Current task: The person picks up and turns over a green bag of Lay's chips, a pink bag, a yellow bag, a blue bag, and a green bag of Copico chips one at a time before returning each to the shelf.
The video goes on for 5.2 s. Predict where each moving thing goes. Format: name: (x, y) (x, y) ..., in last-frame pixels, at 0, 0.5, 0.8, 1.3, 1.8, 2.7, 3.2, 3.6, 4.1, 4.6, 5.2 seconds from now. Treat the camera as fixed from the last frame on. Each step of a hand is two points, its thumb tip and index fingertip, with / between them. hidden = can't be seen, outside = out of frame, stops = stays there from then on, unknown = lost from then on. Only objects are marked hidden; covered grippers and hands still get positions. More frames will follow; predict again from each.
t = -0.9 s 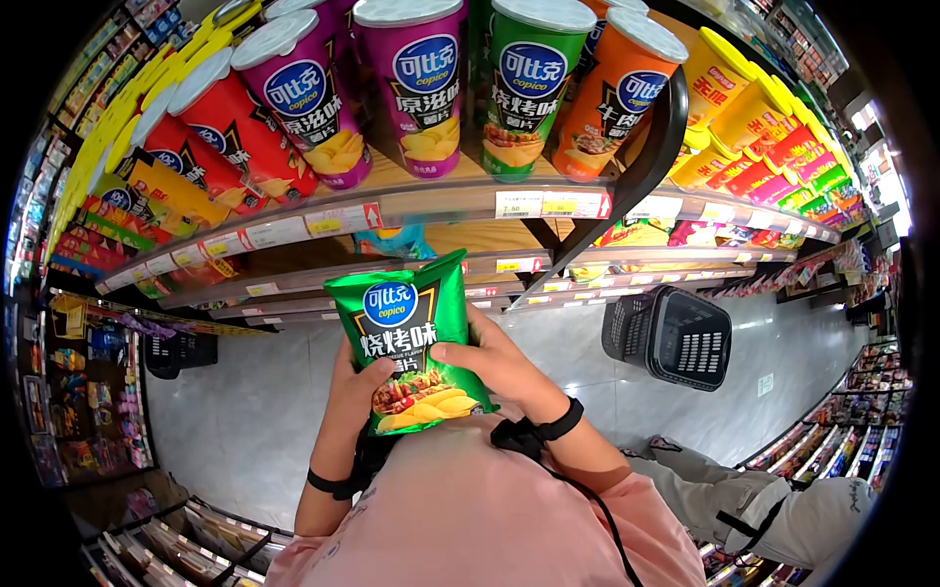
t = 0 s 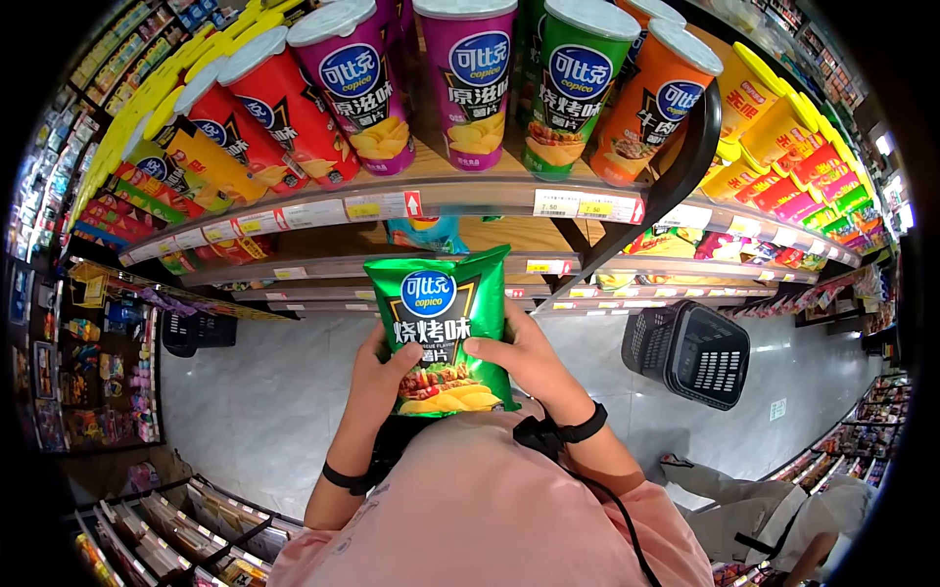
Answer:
green bag of Copico chips: (441, 335) (443, 368) (445, 340) (443, 357) (435, 346) (433, 367) (437, 361) (437, 362) (463, 319) (531, 247) (525, 234)
left hand: (418, 340)/(413, 316) (439, 363)/(446, 333) (386, 338)/(393, 328) (411, 366)/(406, 327) (414, 350)/(397, 309) (411, 344)/(440, 344) (394, 374)/(417, 342) (398, 364)/(418, 343) (425, 304)/(433, 298) (517, 222)/(512, 212) (499, 231)/(490, 219)
right hand: (468, 343)/(468, 296) (477, 370)/(447, 320) (475, 356)/(466, 315) (467, 365)/(458, 316) (467, 343)/(456, 319) (481, 390)/(434, 350) (469, 373)/(445, 337) (465, 367)/(447, 332) (526, 307)/(498, 305) (583, 330)/(574, 320) (546, 323)/(534, 319)

